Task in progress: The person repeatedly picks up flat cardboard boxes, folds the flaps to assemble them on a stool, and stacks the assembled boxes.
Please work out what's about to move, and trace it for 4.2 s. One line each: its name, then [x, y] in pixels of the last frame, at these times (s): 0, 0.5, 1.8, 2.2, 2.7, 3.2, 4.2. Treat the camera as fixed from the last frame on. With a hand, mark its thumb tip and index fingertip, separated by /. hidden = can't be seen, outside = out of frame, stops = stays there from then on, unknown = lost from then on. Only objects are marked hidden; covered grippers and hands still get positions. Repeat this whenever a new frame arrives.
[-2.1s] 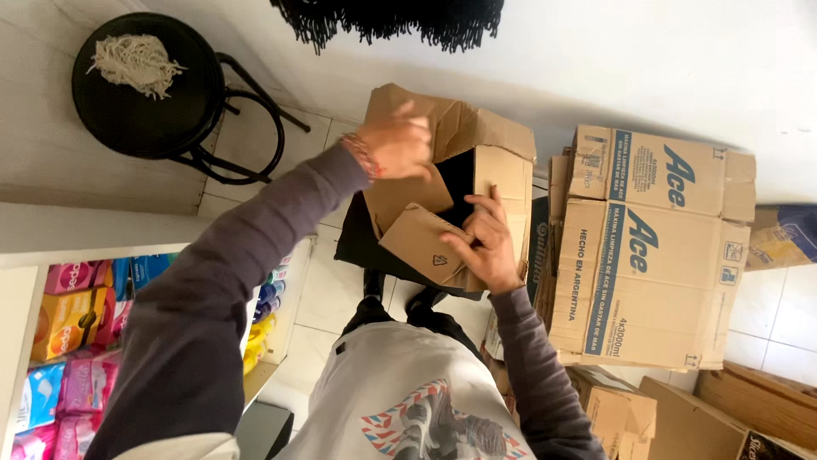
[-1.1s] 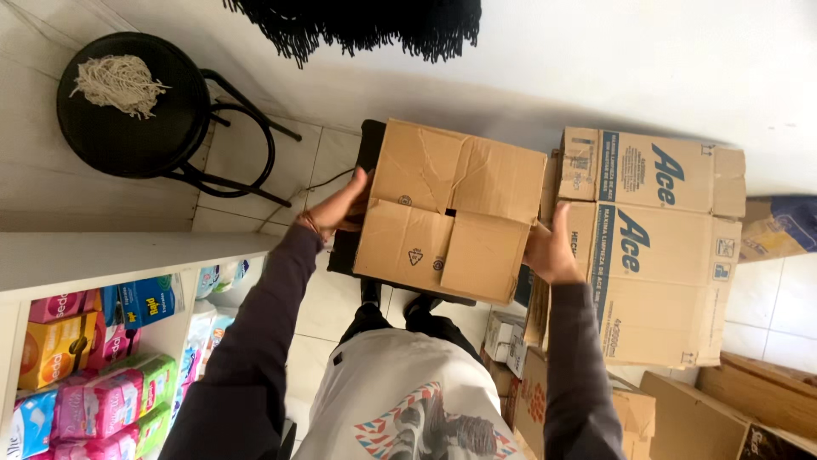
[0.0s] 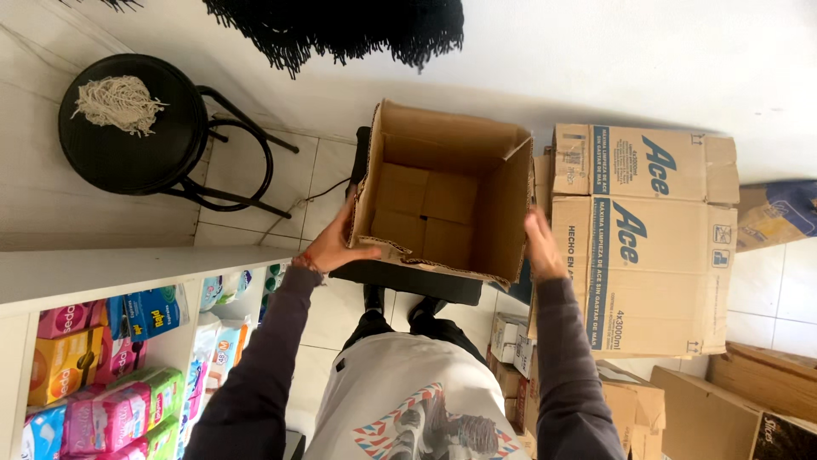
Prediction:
small brown cardboard box: [444, 194] [441, 199] [446, 211] [447, 214] [447, 211] [455, 209] [452, 215]
left hand: [373, 260]/[353, 195] [379, 229]/[360, 211] [376, 255]/[376, 212] [447, 226]/[433, 206] [481, 216]/[470, 175] [503, 169]/[466, 161] [438, 250]/[449, 213]
right hand: [536, 214]/[533, 202] [521, 171]/[522, 130] [441, 230]/[457, 195] [503, 202]/[526, 180] [514, 206]/[519, 173] [522, 215]/[525, 184] [450, 238]/[435, 217]

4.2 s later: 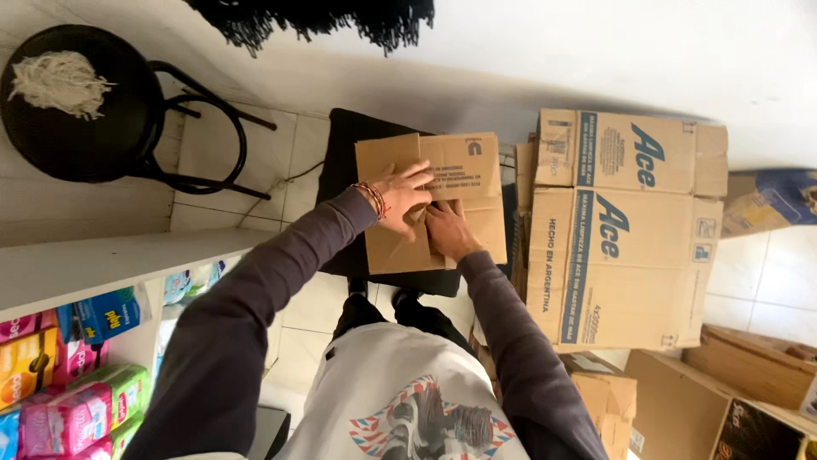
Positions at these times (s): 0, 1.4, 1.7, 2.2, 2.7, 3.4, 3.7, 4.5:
small brown cardboard box: [431, 202] [421, 209] [421, 197] [442, 212] [448, 218] [436, 212] [438, 214] [440, 219]
left hand: [415, 239]/[427, 200] [388, 236]/[373, 216] [359, 217]/[343, 204] [398, 214]/[397, 212] [398, 212]/[405, 212] [378, 235]/[380, 231] [377, 251]/[375, 227] [425, 223]/[420, 224]
right hand: [430, 224]/[415, 202] [390, 222]/[391, 224] [393, 235]/[404, 231] [392, 249]/[408, 236] [400, 248]/[413, 230] [402, 250]/[402, 245] [407, 251]/[408, 245] [404, 262]/[401, 256]

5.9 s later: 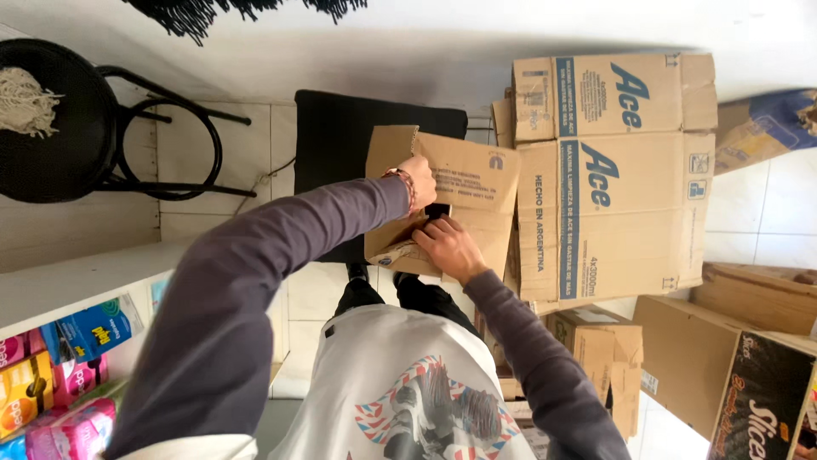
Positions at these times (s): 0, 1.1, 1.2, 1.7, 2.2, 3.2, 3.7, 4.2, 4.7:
small brown cardboard box: [442, 204] [435, 213] [428, 204] [412, 197] [419, 225] outside outside outside outside
left hand: [419, 203]/[414, 202] [398, 219]/[368, 200] [390, 215]/[366, 195] [330, 171]/[340, 161] [350, 192]/[360, 173] outside/[485, 454] outside outside outside/[591, 446]
right hand: [414, 244]/[416, 240] [460, 224]/[500, 201] [477, 206]/[489, 194] [513, 192]/[477, 188] [463, 268]/[475, 258] outside outside outside outside

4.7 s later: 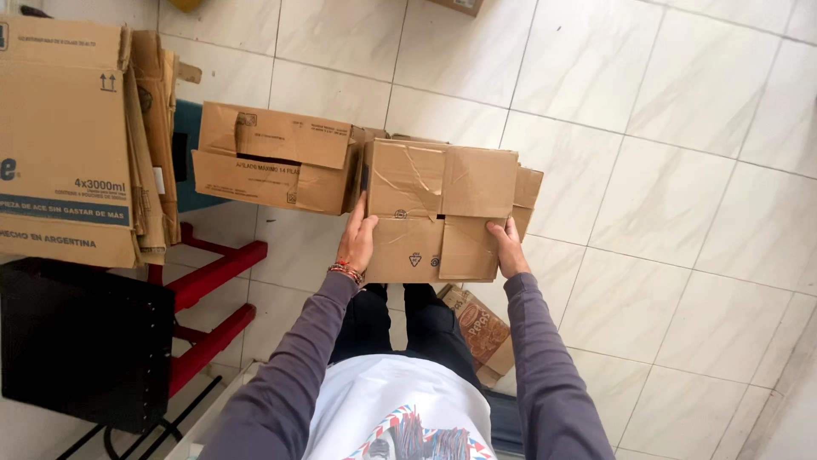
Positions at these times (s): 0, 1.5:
small brown cardboard box: [439, 212] [433, 189]
left hand: [372, 218]/[365, 190] [399, 203]/[384, 175]
right hand: [488, 220]/[496, 204] [458, 212]/[481, 204]

